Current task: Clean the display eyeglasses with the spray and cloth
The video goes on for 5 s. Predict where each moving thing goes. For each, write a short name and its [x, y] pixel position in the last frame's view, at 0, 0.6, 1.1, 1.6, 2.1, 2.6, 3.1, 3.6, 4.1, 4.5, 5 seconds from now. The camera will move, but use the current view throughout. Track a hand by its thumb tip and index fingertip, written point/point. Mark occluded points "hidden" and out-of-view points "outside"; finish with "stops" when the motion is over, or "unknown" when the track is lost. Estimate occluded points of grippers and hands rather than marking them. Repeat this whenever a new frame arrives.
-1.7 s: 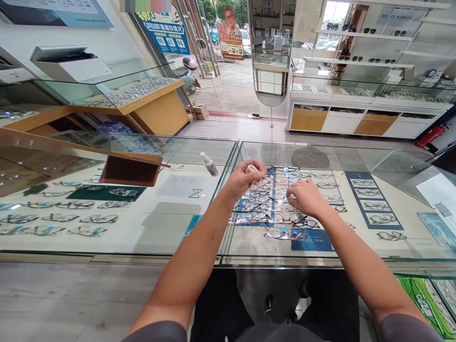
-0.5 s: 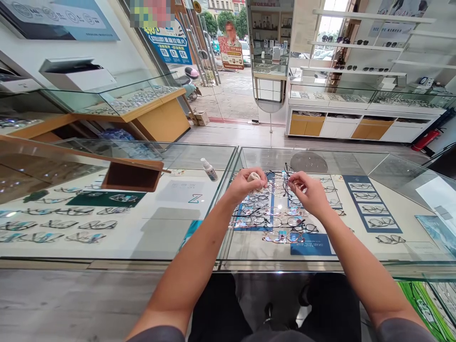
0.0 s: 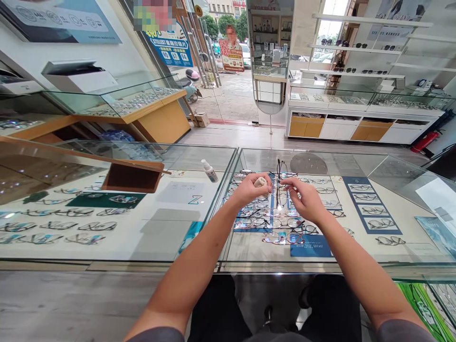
thin black round eyeglasses: [279, 181] [279, 181] [283, 186] [293, 184] [294, 179] [294, 176] [285, 178] [285, 180] [290, 177] [302, 173] [315, 163]
beige cleaning cloth: [260, 182] [264, 184] [266, 188] [247, 189] [251, 186] [266, 186] [271, 189] [269, 187] [266, 186] [266, 195] [248, 175]
left hand: [274, 190]/[267, 189] [281, 188]/[272, 188] [281, 190]/[272, 190] [260, 175]/[250, 181] [258, 170]/[251, 173] [276, 183]/[270, 184] [283, 192]/[278, 194] [287, 189]/[277, 189] [286, 184]/[274, 186] [282, 180]/[272, 181] [248, 175]/[253, 173]
right hand: [290, 189]/[279, 185] [287, 190]/[279, 187] [283, 184]/[288, 189] [295, 184]/[298, 188] [297, 175]/[300, 182] [296, 175]/[298, 178] [289, 181]/[289, 183] [289, 182]/[289, 185] [292, 179]/[293, 182] [302, 173]/[303, 175] [317, 164]/[318, 166]

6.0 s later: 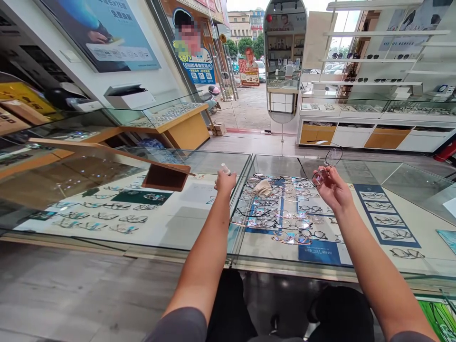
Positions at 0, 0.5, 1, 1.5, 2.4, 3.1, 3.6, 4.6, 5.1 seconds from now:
thin black round eyeglasses: [326, 166] [325, 166] [320, 171] [295, 185] [298, 181] [309, 175] stops
small spray bottle: [224, 173] [252, 170] [257, 175] [272, 183] [283, 193] [243, 177] [229, 172] stops
left hand: [237, 172]/[227, 171] [251, 161]/[252, 175] [246, 156]/[258, 185] [266, 170]/[274, 192] [290, 191]/[281, 198] unknown
right hand: [328, 168]/[329, 170] [328, 171]/[328, 172] [323, 175]/[321, 176] [295, 189]/[297, 192] [298, 184]/[298, 189] [309, 177]/[310, 180] stops

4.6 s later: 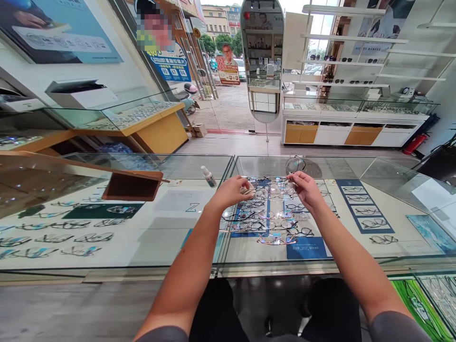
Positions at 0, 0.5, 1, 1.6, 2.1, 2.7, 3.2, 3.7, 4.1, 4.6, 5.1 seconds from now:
thin black round eyeglasses: [292, 174] [291, 173] [292, 174] [289, 177] [282, 181] [286, 177] [283, 178] stops
beige cleaning cloth: [248, 188] [248, 188] [254, 179] [270, 182] [271, 191] [278, 184] [276, 192] [276, 191] [275, 189] [280, 190] [278, 185]
left hand: [251, 195]/[247, 190] [243, 188]/[242, 188] [247, 170]/[246, 169] [259, 184]/[260, 178] [272, 190]/[262, 190] [280, 196]/[270, 195] [283, 192]/[278, 189] [281, 189]/[272, 190] [279, 188]/[273, 188] [281, 192]/[275, 191] [284, 193]/[285, 193]
right hand: [292, 175]/[293, 178] [291, 175]/[293, 179] [292, 176]/[293, 179] [289, 179]/[290, 181] [283, 184]/[284, 188] [287, 180]/[288, 182] [284, 183]/[286, 186] stops

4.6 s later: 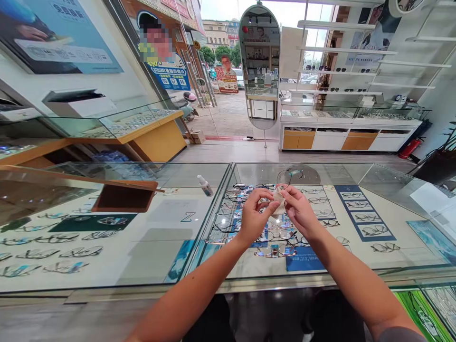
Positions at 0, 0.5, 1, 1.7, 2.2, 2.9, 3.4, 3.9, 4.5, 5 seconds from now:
thin black round eyeglasses: [281, 187] [280, 187] [279, 188] [277, 190] [279, 188] [276, 190] [271, 192] [271, 194] [271, 196] [269, 199]
beige cleaning cloth: [277, 204] [276, 198] [278, 204] [269, 202] [277, 203] [274, 203] [262, 191] [266, 194] [264, 195] [262, 195]
left hand: [279, 201]/[273, 200] [282, 202]/[283, 201] [285, 208]/[286, 207] [278, 198]/[277, 202] [280, 203]/[285, 198] [272, 195]/[273, 207] [254, 182]/[265, 187] [272, 199]/[270, 192] [266, 190]/[269, 194] [270, 194]/[267, 196]
right hand: [282, 191]/[283, 195] [281, 193]/[283, 196] [281, 193]/[283, 197] [277, 196]/[276, 197] [283, 190]/[284, 194] [279, 194]/[279, 199] [273, 200]/[276, 205] [274, 201]/[277, 206] [274, 203]/[278, 209] [268, 209]/[271, 213]

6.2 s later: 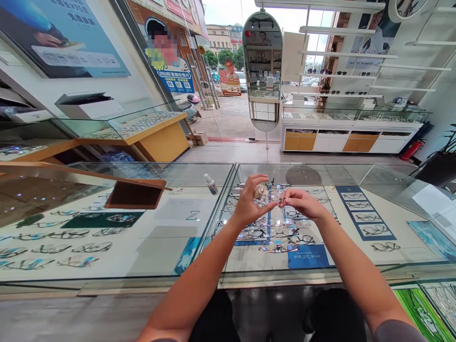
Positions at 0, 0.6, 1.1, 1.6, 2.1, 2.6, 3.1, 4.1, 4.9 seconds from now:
thin black round eyeglasses: [276, 193] [281, 200] [285, 144] [281, 146] [289, 145] stops
beige cleaning cloth: [261, 194] [264, 205] [242, 157] [240, 161] [247, 160] [246, 157] [242, 159] [243, 161] [244, 156]
left hand: [277, 201]/[269, 182] [284, 215]/[274, 194] [284, 163]/[254, 135] [278, 158]/[250, 138] [278, 159]/[263, 133] [276, 161]/[264, 134] [276, 162]/[261, 135] [279, 163]/[261, 136] [272, 157]/[260, 132]
right hand: [285, 200]/[287, 203] [289, 209]/[291, 212] [320, 174]/[317, 138] [296, 166]/[311, 135] [301, 162]/[316, 135] [302, 162]/[315, 135] [304, 161]/[317, 133] [304, 160]/[311, 134] [306, 156]/[309, 132]

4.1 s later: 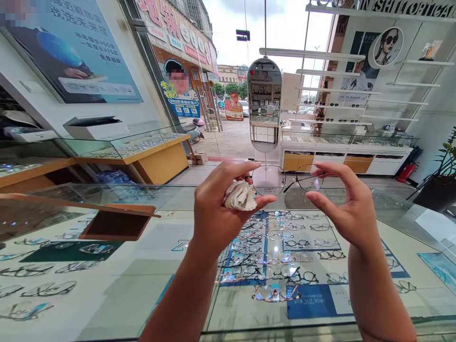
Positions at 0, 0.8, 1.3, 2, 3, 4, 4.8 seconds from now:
thin black round eyeglasses: [285, 179] [286, 177] [288, 176] [288, 176] [286, 169] [279, 166] [283, 169]
beige cleaning cloth: [240, 196] [242, 187] [244, 189] [251, 193] [248, 183] [244, 191] [247, 192]
left hand: [279, 197]/[261, 169] [271, 188]/[260, 163] [270, 188]/[263, 163] [279, 190]/[267, 167] [277, 180]/[260, 152] [273, 177]/[240, 158] [278, 181]/[247, 159]
right hand: [305, 192]/[312, 165] [308, 188]/[309, 164] [306, 188]/[310, 163] [308, 186]/[311, 161] [299, 189]/[306, 163] [313, 178]/[312, 158] [324, 172]/[319, 166]

